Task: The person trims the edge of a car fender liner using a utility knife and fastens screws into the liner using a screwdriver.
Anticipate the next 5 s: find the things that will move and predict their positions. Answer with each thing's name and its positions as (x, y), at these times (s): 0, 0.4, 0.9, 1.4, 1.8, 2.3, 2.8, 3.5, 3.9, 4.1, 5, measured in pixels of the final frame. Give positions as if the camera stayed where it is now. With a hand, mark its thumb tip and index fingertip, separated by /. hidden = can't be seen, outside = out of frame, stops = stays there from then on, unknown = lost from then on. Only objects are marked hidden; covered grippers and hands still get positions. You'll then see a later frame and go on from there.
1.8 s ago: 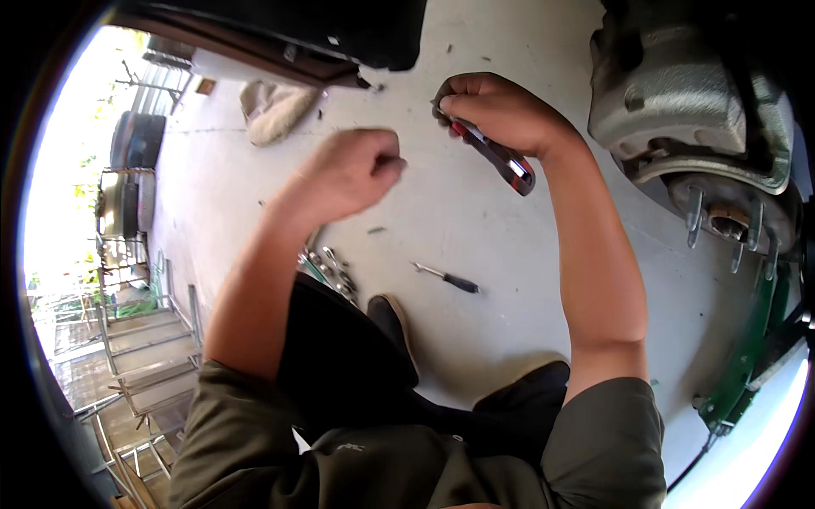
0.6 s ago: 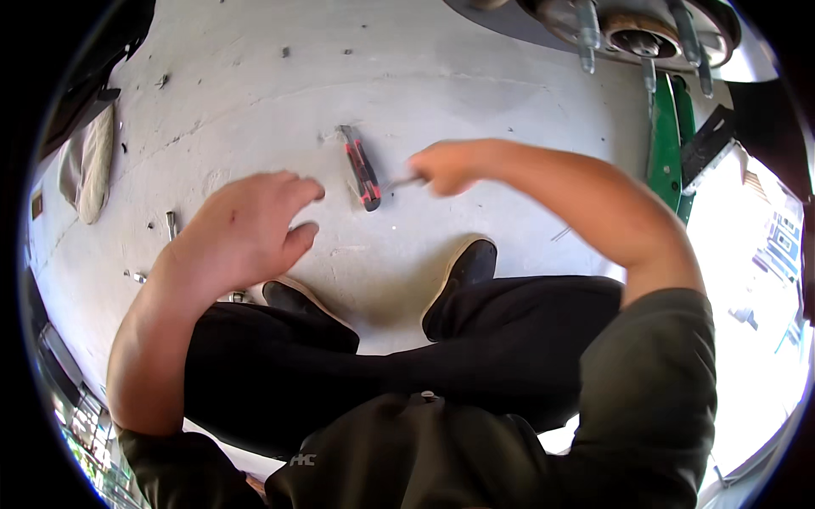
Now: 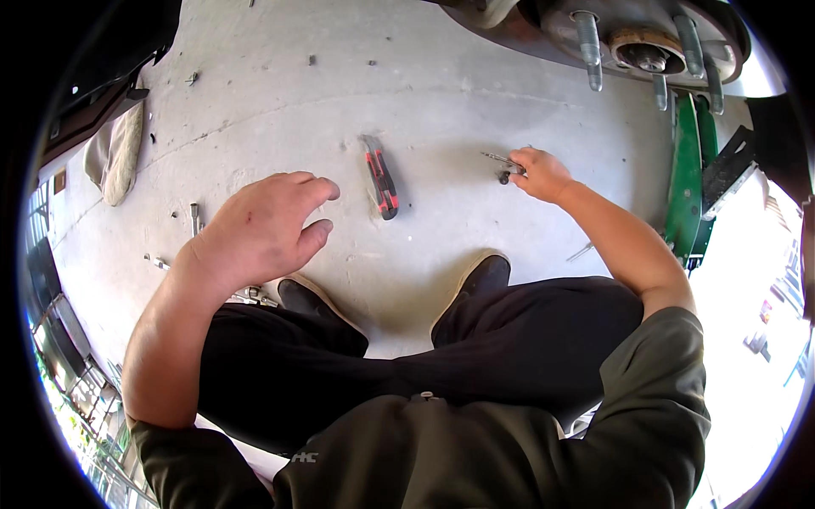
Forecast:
black-handled socket screwdriver: (513, 164) (504, 170) (229, 135) (145, 165) (339, 131) hidden hidden hidden hidden hidden (111, 58)
screw with black washer: (503, 177) (503, 180) (312, 146) (256, 148) (180, 178) hidden hidden hidden hidden hidden hidden
left hand: (319, 228)/(329, 196) (318, 224)/(329, 194) (294, 162)/(283, 167) (249, 139)/(257, 154) (182, 135)/(190, 153) unknown
right hand: (514, 178)/(517, 169) (510, 176)/(507, 169) (340, 147)/(346, 130) (273, 127)/(281, 125) (351, 135)/(359, 124) (225, 62)/(191, 32) (168, 126)/(128, 102) (171, 100)/(157, 62) (169, 61)/outside (215, 20)/outside (314, 13)/outside

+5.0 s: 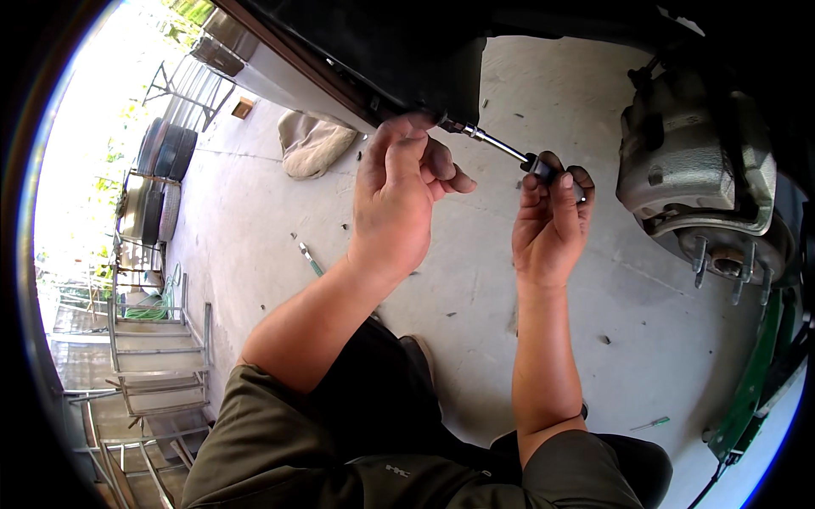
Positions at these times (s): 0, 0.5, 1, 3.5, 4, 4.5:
black-handled socket screwdriver: (522, 158) (532, 145) (547, 128) (468, 257) (461, 259) (461, 259)
screw with black washer: (429, 117) (458, 106) (481, 74) (432, 253) stops
left hand: (410, 129)/(438, 126) (446, 196)/(443, 196) (445, 189)/(473, 163) unknown
right hand: (569, 180)/(574, 169) (575, 167)/(582, 160) (584, 153)/(582, 150) (468, 248)/(473, 243) (475, 90)/(442, 79) (445, 88)/(428, 94)

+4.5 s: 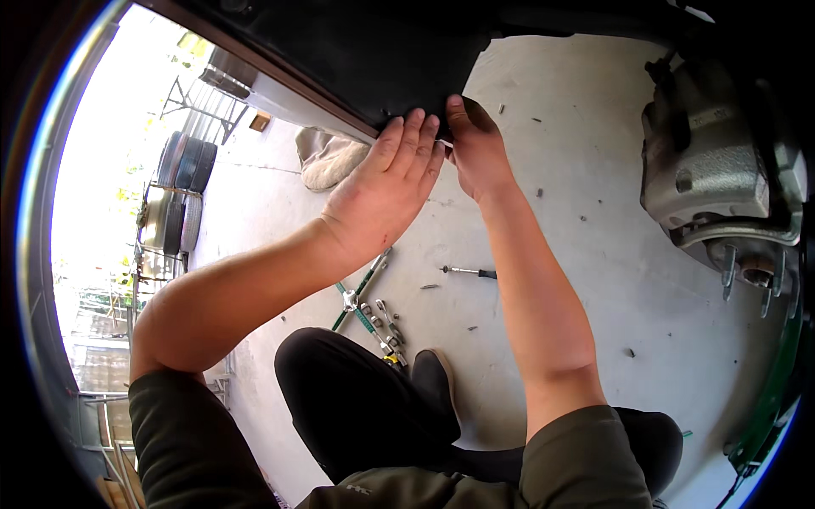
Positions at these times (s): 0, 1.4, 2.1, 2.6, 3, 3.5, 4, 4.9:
black-handled socket screwdriver: (480, 272) (480, 272) (484, 273) (481, 272) (491, 255) (518, 218) (514, 155) (501, 142)
screw with black washer: (444, 268) (444, 268) (444, 268) (442, 265) (445, 248) (468, 195) (434, 109) (406, 113)
left hand: (412, 189)/(433, 142) (439, 142)/(448, 129) (432, 142)/(444, 136) (434, 147)/(445, 141) (442, 148)/(447, 139) (436, 150)/(437, 139) (429, 161)/(436, 143) (431, 164)/(434, 150)
right hand: (455, 95)/(439, 102) (434, 110)/(435, 130) (509, 280)/(503, 260) (499, 276)/(494, 265) (511, 268)/(511, 257) (533, 241)/(534, 227) (531, 181)/(532, 173) (525, 169)/(528, 157)

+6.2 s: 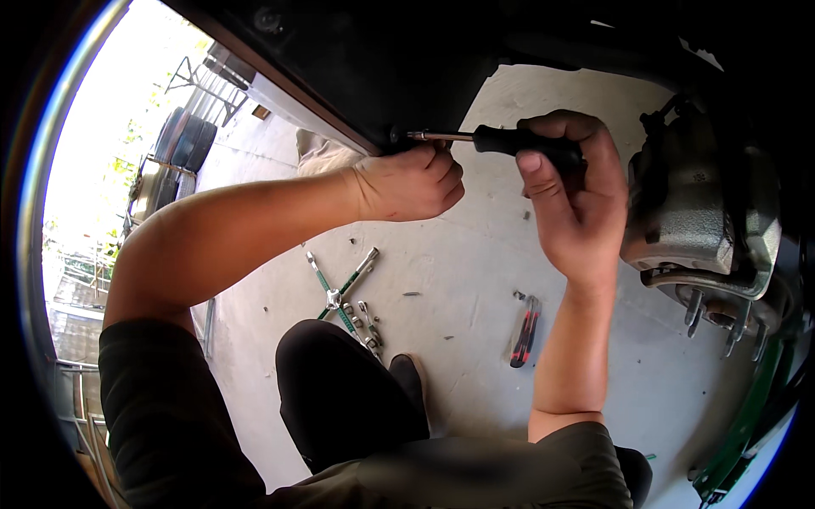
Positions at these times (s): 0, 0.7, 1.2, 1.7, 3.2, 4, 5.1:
right hand: (522, 149)/(536, 131) (523, 115)/(539, 109) (517, 129)/(533, 108) (511, 133)/(527, 114) (509, 142)/(528, 115) (516, 143)/(530, 142) (520, 134)/(530, 143)

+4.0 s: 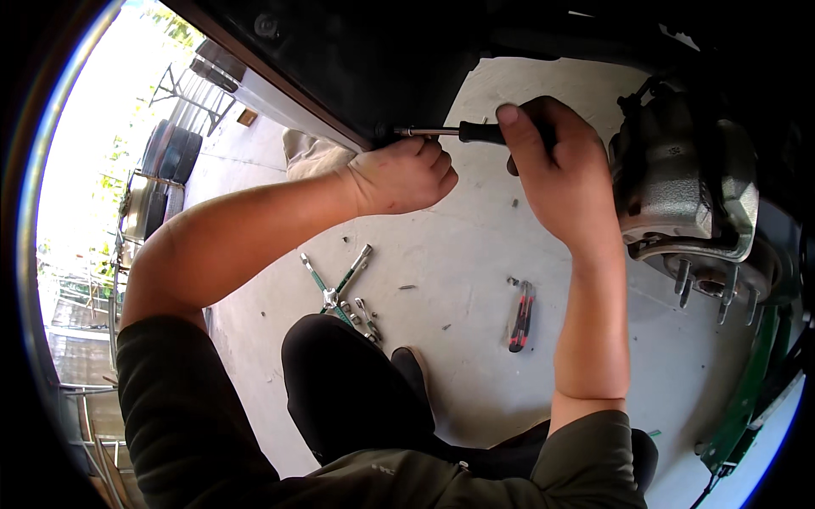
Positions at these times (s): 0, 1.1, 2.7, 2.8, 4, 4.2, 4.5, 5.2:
right hand: (502, 131)/(515, 130) (506, 123)/(516, 131) (513, 114)/(522, 100) (509, 117)/(518, 104) (506, 119)/(511, 124) (512, 118)/(517, 110) (513, 117)/(517, 113) (495, 134)/(508, 136)

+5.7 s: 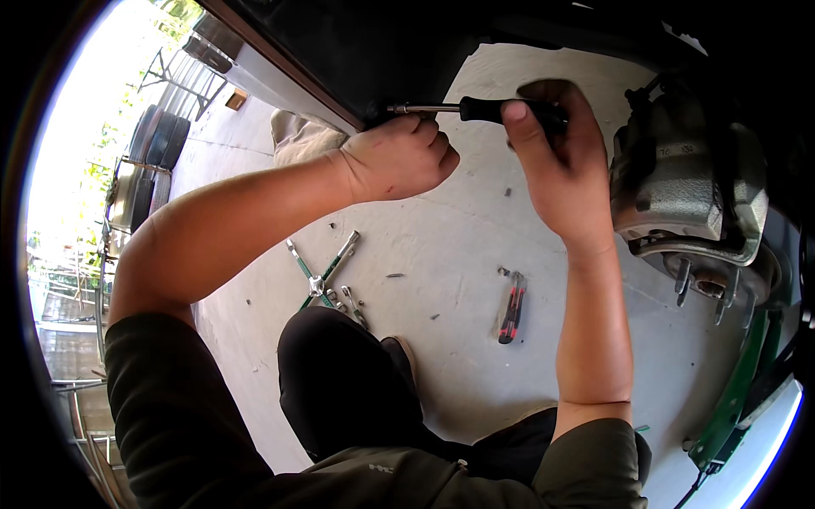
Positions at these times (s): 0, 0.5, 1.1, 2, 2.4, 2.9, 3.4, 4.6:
black-handled socket screwdriver: (463, 109) (463, 110) (462, 106) (469, 110) (479, 111) (481, 103) (440, 121) (412, 76)
screw with black washer: (377, 109) (377, 108) (374, 110) (387, 107) (399, 108) (380, 107) (380, 107) hidden
left hand: (428, 158)/(424, 155) (424, 159)/(425, 149) (428, 157)/(424, 152) (428, 157)/(421, 154) (416, 156)/(414, 155) (333, 132)/(350, 108) (267, 36)/(278, 28) (277, 10)/(283, 10)
right hand: (502, 108)/(515, 120) (501, 109)/(516, 122) (511, 106)/(525, 117) (494, 108)/(512, 127) (503, 92)/(506, 110) (474, 93)/(474, 112) (434, 120)/(431, 113) (373, 64)/(390, 88)

